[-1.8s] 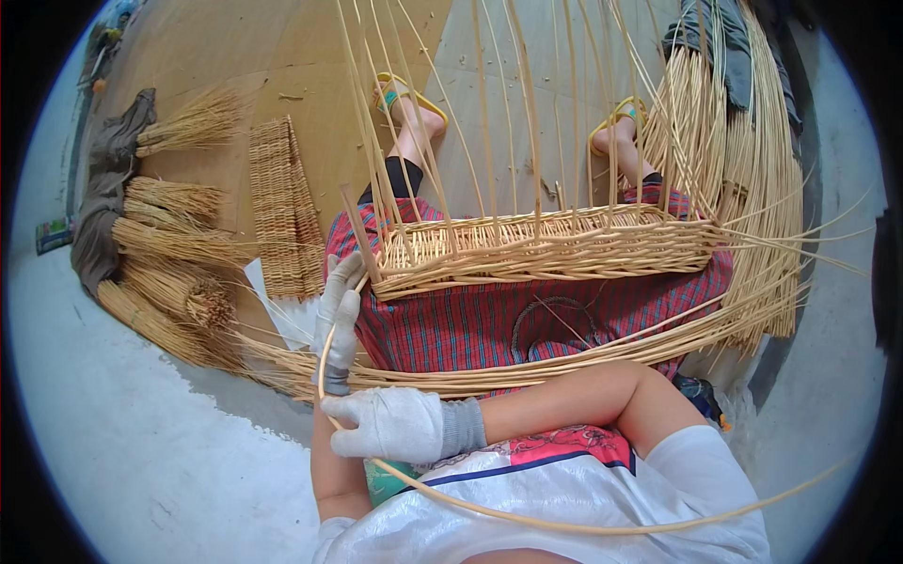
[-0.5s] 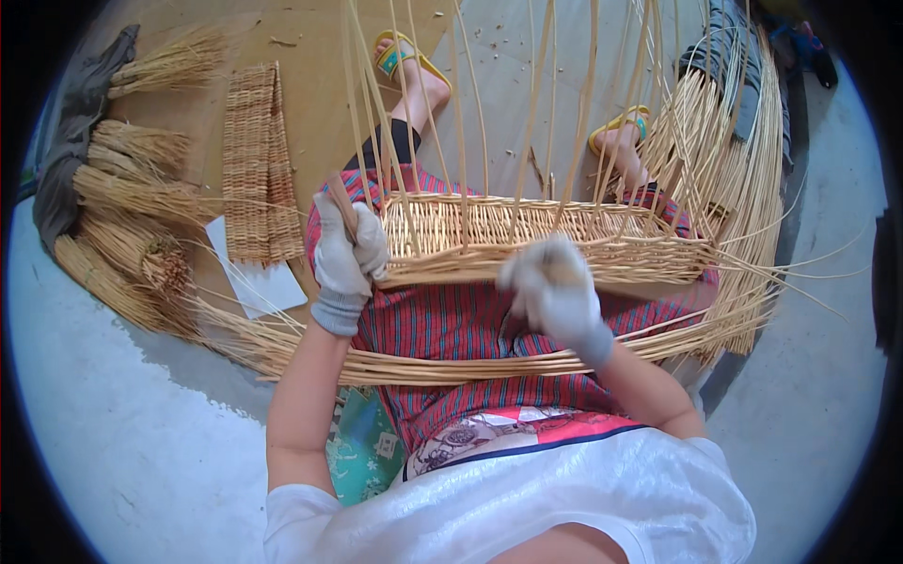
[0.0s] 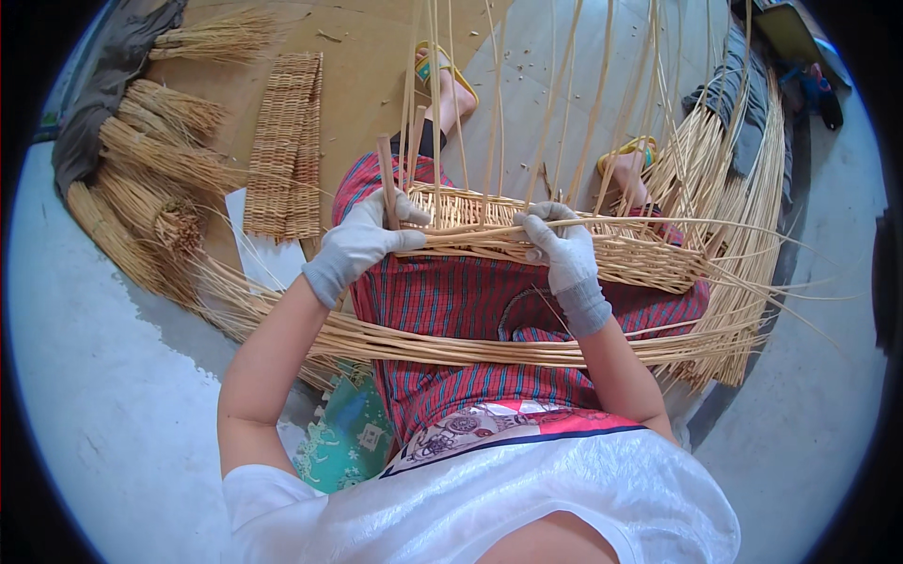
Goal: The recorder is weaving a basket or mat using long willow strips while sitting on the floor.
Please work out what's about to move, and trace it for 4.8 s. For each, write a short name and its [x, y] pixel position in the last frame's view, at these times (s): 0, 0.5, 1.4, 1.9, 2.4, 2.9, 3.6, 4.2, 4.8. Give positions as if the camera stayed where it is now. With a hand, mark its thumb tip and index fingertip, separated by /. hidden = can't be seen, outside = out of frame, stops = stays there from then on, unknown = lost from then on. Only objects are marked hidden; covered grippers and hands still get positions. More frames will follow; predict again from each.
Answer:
rectangular woven willow basket: [536, 237] [549, 242] [565, 239] [562, 240] [558, 237] [562, 241] [561, 242] [592, 248] [573, 243]
long willow strip: [578, 221] [444, 134] [629, 222] [552, 136] [525, 71] [658, 236] [588, 71] [701, 260] [723, 280]
left hand: [421, 241]/[415, 218] [415, 222]/[402, 218] [478, 210]/[467, 203] [483, 203]/[478, 207] [479, 202]/[473, 209] [500, 195]/[483, 207] [547, 204]/[527, 221] [574, 148]/[555, 120] [599, 220]/[585, 219]
right hand: [527, 216]/[531, 212] [449, 125]/[450, 96] [578, 227]/[594, 224] [533, 173]/[557, 129] [516, 107]/[513, 67] [613, 225]/[609, 211] [578, 110]/[591, 71] [666, 232]/[670, 225] [691, 241]/[701, 224]

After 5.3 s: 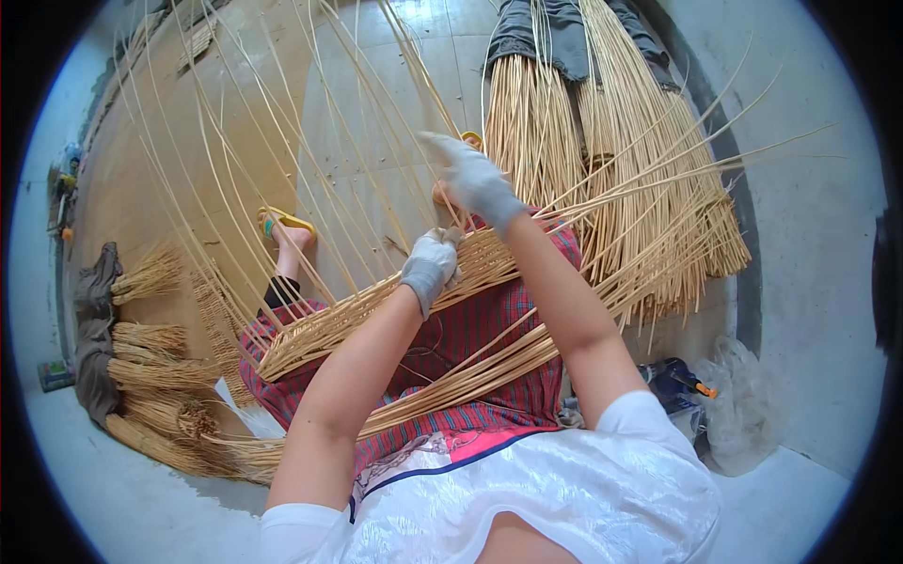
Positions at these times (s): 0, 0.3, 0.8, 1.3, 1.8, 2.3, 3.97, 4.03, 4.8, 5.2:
rectangular woven willow basket: [402, 293] [396, 295] [364, 314] [260, 403] [326, 384] [316, 404] [331, 361] [329, 361] [337, 376] [337, 376]
long willow strip: [444, 148] [618, 204] hidden hidden hidden hidden hidden hidden hidden hidden
long willow strip: hidden hidden hidden hidden hidden hidden hidden hidden [409, 397] [430, 412]
loose bunch of long willow strips: [473, 379] [473, 379] [473, 379] [473, 379] [473, 379] [473, 379] [473, 379] [473, 379] [453, 398] [432, 432]
left hand: [456, 233]/[454, 243] [463, 227]/[459, 239] [252, 347]/[249, 342] [262, 459]/[261, 452] [244, 405]/[240, 368] [241, 371]/[289, 379] [350, 381]/[317, 343] [344, 382]/[311, 345] [339, 419]/[338, 411] [314, 449]/[298, 430]
right hand: [446, 160]/[437, 130] [540, 210]/[546, 194] [474, 295]/[474, 250] [340, 192]/[337, 171] [451, 353]/[428, 289] [416, 356]/[404, 310] [419, 359]/[380, 325] [422, 358]/[383, 325] [469, 369]/[470, 366] [537, 370]/[519, 375]

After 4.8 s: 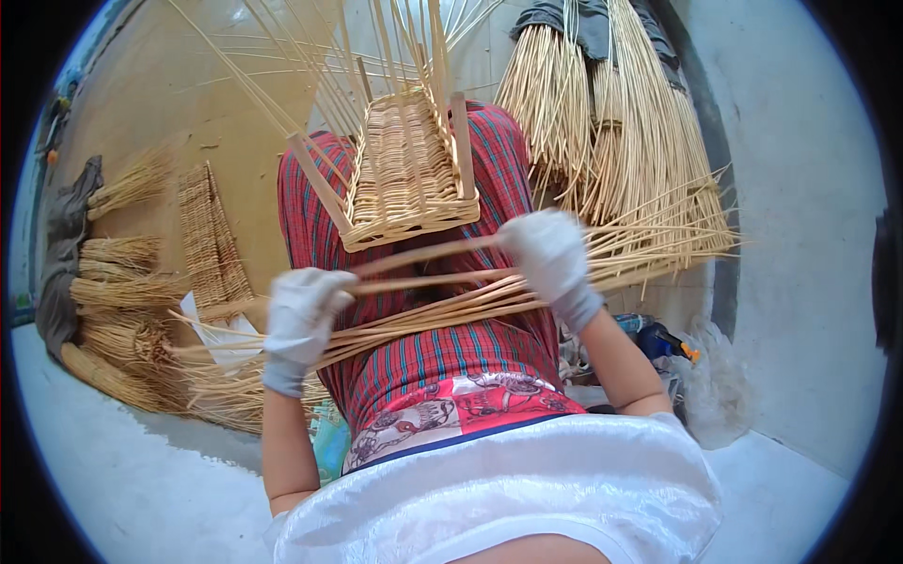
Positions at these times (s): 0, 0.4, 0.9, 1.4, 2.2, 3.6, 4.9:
rectangular woven willow basket: [406, 172] [406, 172] [406, 172] [393, 172] [389, 175] [399, 179] [373, 185]
long willow strip: [451, 247] [478, 260] [608, 142] [729, 126] [623, 168] [566, 123] [563, 123]
left hand: [344, 297]/[347, 284] [328, 296]/[312, 270] [420, 230]/[424, 243] [385, 98]/[389, 66] [306, 142]/[310, 65] [422, 237]/[420, 180] [441, 216]/[462, 172]
right hand: [507, 240]/[508, 237] [581, 238]/[569, 233] [504, 230]/[487, 222] [620, 154]/[610, 134] [579, 174]/[571, 171] [455, 234]/[464, 163] [468, 155]/[463, 122]

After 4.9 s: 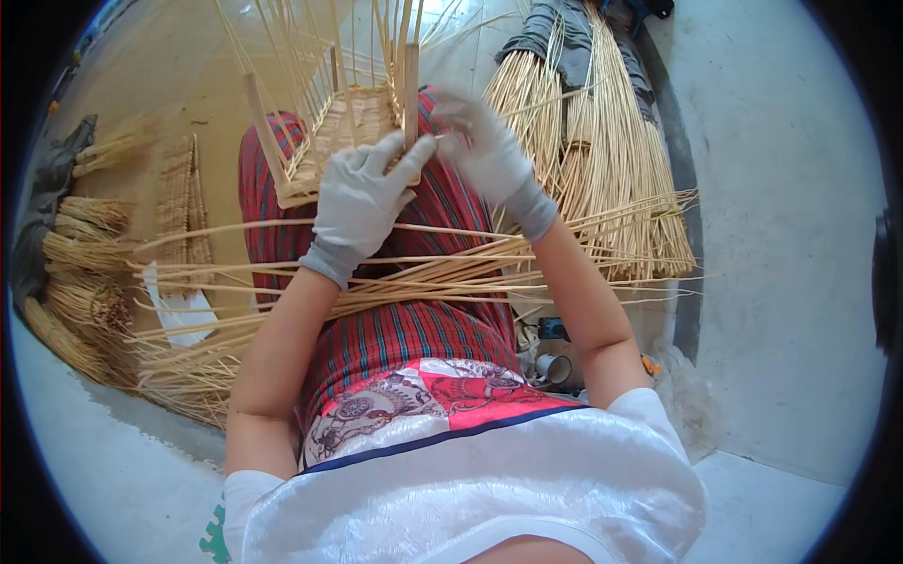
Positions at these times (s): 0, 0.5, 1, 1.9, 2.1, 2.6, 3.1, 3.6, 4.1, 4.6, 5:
rectangular woven willow basket: [350, 144] [351, 146] [353, 144] [376, 130] [379, 133] [382, 150] [379, 144] stops
long willow strip: [529, 107] [520, 103] [500, 118] [197, 188] [190, 138] hidden hidden hidden hidden hidden hidden
long willow strip: hidden hidden hidden hidden hidden hidden [350, 229] [492, 169] [544, 139] [526, 155] [553, 162]
left hand: [408, 183]/[433, 138] [419, 186]/[420, 165] [403, 188]/[409, 117] [286, 142]/[323, 151] [337, 120]/[348, 142] [497, 67]/[496, 12] [292, 222]/[289, 209] [348, 237]/[342, 228] [301, 188]/[302, 177] [311, 201]/[308, 184] [361, 164]/[365, 176]
right hand: [439, 116]/[440, 91] [422, 49]/[394, 94] [540, 107]/[508, 100] [395, 175]/[418, 143] [401, 178]/[435, 155] [424, 141]/[431, 116] [413, 250]/[416, 239] [406, 223]/[397, 211] [502, 141]/[510, 136] [507, 176]/[514, 167] [505, 181]/[512, 172]

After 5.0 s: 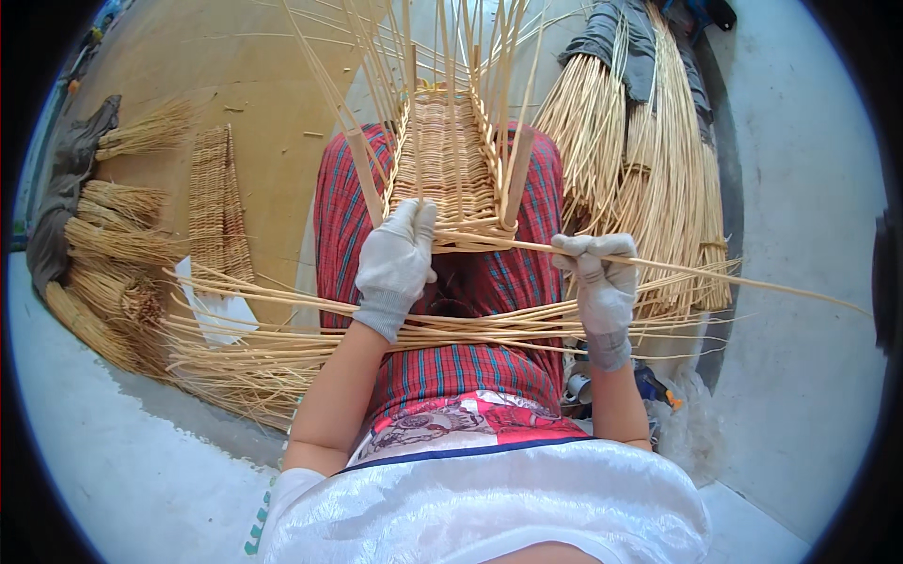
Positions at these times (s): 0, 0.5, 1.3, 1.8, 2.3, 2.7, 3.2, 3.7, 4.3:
long willow strip: [642, 262] [648, 180] [632, 241] stops
long willow strip: hidden hidden hidden hidden hidden [401, 301] [425, 309] [437, 248] [422, 428]
loose bunch of long willow strips: [459, 329] [459, 329] [459, 329] [459, 329] [459, 329] [424, 338] [438, 337] [456, 333] [456, 333]
left hand: [432, 211]/[432, 217] [452, 219]/[446, 230] [436, 211]/[422, 184] [412, 245]/[410, 198] [319, 290]/[317, 270] [305, 276]/[299, 269] [297, 294]/[294, 277] [267, 274]/[267, 268] [226, 225]/[204, 211]
right hand: [585, 257]/[594, 249] [553, 178]/[549, 157] [563, 232]/[536, 227] [458, 224]/[456, 213] [511, 284]/[514, 280] [452, 333]/[449, 329] [453, 326]/[461, 320] [600, 242]/[608, 242] [382, 434]/[371, 423]

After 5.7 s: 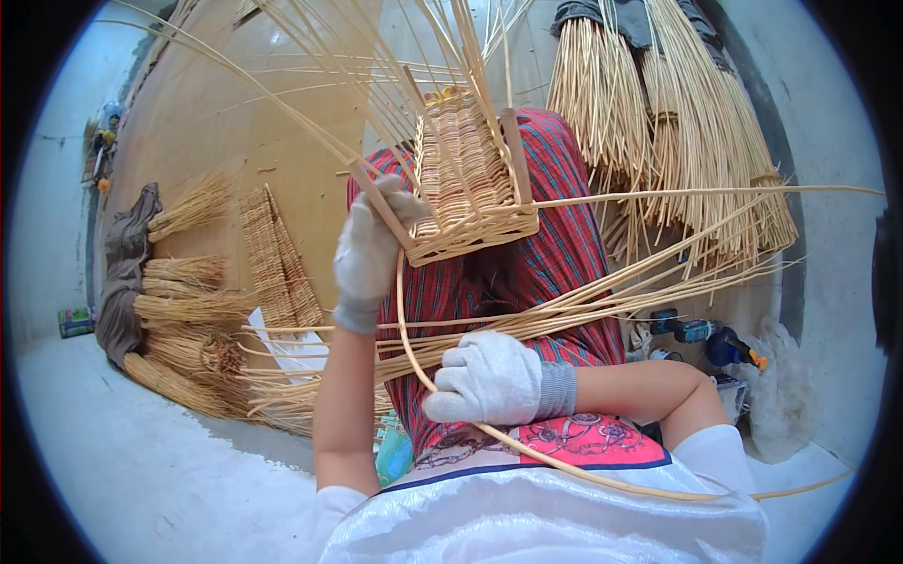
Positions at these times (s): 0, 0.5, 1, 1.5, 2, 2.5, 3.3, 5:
rectangular woven willow basket: [466, 178] [467, 182] [473, 173] [468, 175] [479, 183] [467, 175] [460, 174] [415, 156]
long willow strip: [501, 437] [627, 238] [647, 231] [413, 134] [311, 90] [673, 113] [577, 71] hidden
left hand: [351, 210]/[395, 196] [343, 211]/[399, 235] [464, 249]/[439, 227] [460, 227]/[446, 212] [459, 229]/[447, 221] [436, 206]/[424, 221] [482, 222]/[460, 195] [524, 88]/[548, 50]
right hand: [452, 412]/[437, 405] [544, 215]/[563, 229] [552, 207]/[570, 214] [435, 173]/[409, 130] [321, 103]/[308, 84] [602, 168]/[595, 158] [553, 186]/[564, 157] [548, 126]/[548, 123]

